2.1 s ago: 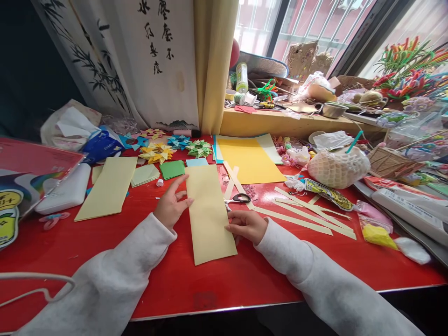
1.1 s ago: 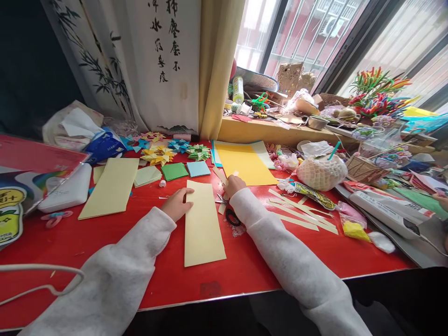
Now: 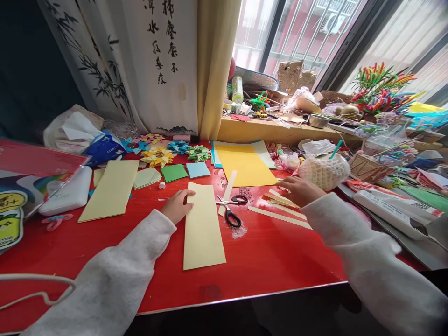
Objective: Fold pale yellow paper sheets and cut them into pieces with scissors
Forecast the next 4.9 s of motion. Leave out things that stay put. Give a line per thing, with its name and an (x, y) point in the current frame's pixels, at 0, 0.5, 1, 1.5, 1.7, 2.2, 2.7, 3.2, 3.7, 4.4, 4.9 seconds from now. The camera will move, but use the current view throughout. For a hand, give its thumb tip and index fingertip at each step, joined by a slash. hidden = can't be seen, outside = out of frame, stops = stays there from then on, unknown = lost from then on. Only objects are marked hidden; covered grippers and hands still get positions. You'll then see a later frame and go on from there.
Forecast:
folded pale yellow paper sheet: (202, 225) (205, 225) (205, 227) (204, 219) (200, 223) (193, 218) (204, 245) (207, 245) (208, 239) (206, 222) (215, 198)
folded pale yellow paper sheet: hidden hidden hidden (227, 241) (231, 235) (214, 261) (198, 261) stops
thin pale yellow paper strip: (287, 172) (283, 186) (280, 198) hidden hidden hidden hidden hidden hidden hidden hidden
thin pale yellow paper strip: (228, 191) (224, 190) (302, 212) hidden hidden hidden hidden hidden hidden hidden hidden
left hand: (193, 203)/(195, 194) (193, 202)/(196, 195) (193, 202)/(197, 196) (195, 194)/(189, 176) (197, 194)/(193, 183) (190, 188)/(187, 188) (198, 192)/(197, 193) (197, 191)/(197, 192) (193, 187)/(194, 188) (201, 195)/(198, 198) (203, 201)/(201, 204)

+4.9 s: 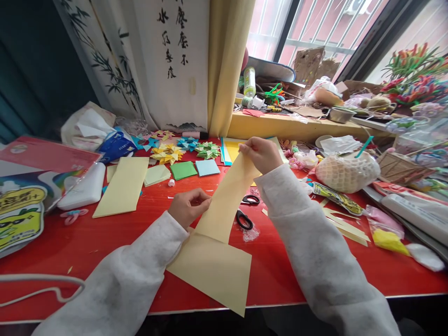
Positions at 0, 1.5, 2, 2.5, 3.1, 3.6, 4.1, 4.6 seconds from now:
folded pale yellow paper sheet: (225, 199) (253, 170) (206, 189) (227, 218) (217, 231) (221, 234) (219, 223) (245, 178)
left hand: (213, 201)/(210, 205) (203, 195)/(206, 195) (201, 186)/(206, 194) (197, 192)/(197, 193) (197, 183)/(196, 182) (204, 190)/(203, 190) (210, 197)/(209, 198) (209, 202)/(210, 204)
right hand: (241, 146)/(242, 152) (217, 185)/(218, 190) (211, 182)/(213, 188) unknown

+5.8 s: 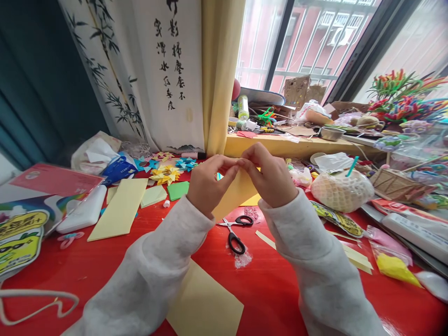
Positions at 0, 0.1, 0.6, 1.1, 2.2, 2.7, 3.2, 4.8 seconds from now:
folded pale yellow paper sheet: (233, 193) (234, 194) (236, 195) (238, 201) (265, 163) (238, 192) (228, 207) (316, 161)
left hand: (240, 167)/(239, 168) (240, 168)/(239, 169) (239, 170)/(238, 169) (242, 176)/(243, 178) (199, 167)/(200, 170) (243, 173)/(243, 172) (239, 176)/(240, 180) (200, 168)/(201, 171)
right hand: (240, 161)/(243, 163) (239, 160)/(243, 162) (236, 160)/(244, 171) (256, 148)/(264, 160) (311, 127)/(314, 139) (240, 161)/(250, 169) (241, 167)/(245, 172) (417, 112)/(391, 118)

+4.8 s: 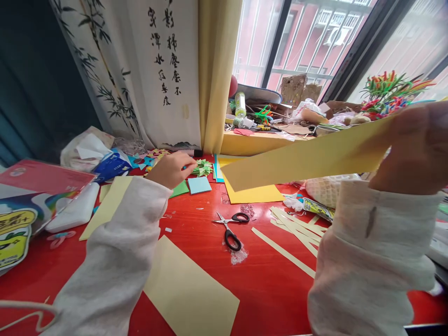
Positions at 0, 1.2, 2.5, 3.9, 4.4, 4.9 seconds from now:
folded pale yellow paper sheet: (311, 158) (245, 190) (304, 161) (228, 193) (229, 194) (230, 197)
left hand: (196, 165)/(197, 168) (243, 174)/(249, 176) (202, 166)/(207, 167) (228, 171)/(223, 146) (227, 169)/(227, 149) (220, 164)/(220, 153)
right hand: (409, 110)/(383, 116) (276, 142)/(275, 153) (393, 113)/(367, 117) (243, 155)/(240, 142) (243, 157)/(242, 142) (241, 161)/(237, 145)

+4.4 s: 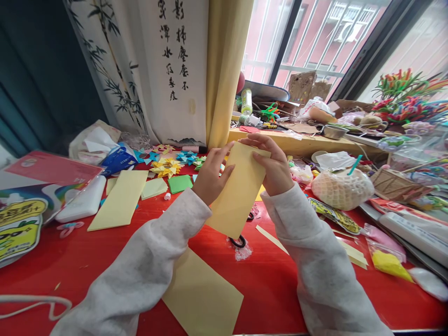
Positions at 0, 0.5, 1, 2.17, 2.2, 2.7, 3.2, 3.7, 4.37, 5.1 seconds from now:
folded pale yellow paper sheet: (237, 190) (238, 193) (239, 193) (239, 195) (238, 195) (238, 195) (240, 196) (243, 197) (234, 197) (218, 216)
left hand: (236, 165)/(236, 144) (229, 160)/(229, 149) (223, 154)/(226, 150) (227, 155)/(228, 158) (227, 155)/(228, 158) (226, 156)/(227, 159) (228, 156)/(228, 160) (234, 158)/(234, 163) (230, 154)/(230, 161) (214, 157)/(217, 156)
right hand: (253, 153)/(252, 138) (250, 158)/(247, 140) (249, 159)/(245, 142) (247, 161)/(242, 145) (247, 161)/(242, 145) (247, 159)/(240, 145) (244, 159)/(237, 154) (243, 164)/(238, 160) (247, 170)/(239, 168) (251, 162)/(243, 173)

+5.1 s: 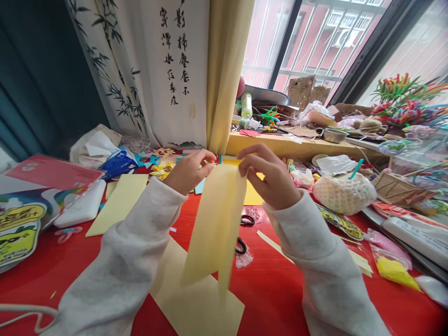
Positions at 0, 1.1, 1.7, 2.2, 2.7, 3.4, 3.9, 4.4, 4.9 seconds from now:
folded pale yellow paper sheet: (218, 222) (194, 245) (259, 225) (190, 303) (219, 294) (215, 292) (215, 298) stops
folded pale yellow paper sheet: (195, 299) (195, 299) (171, 299) (151, 285) stops
left hand: (215, 162)/(217, 160) (206, 180)/(210, 172) (200, 270)/(185, 243) (195, 209)/(198, 200) (214, 239)/(212, 241) (214, 237)/(216, 240) (215, 242)/(216, 244) stops
right hand: (252, 168)/(244, 178) (227, 176)/(218, 162) (272, 158)/(268, 164) (210, 228)/(212, 229) (221, 238)/(218, 239) (224, 231)/(224, 232) (217, 247)/(220, 248) stops

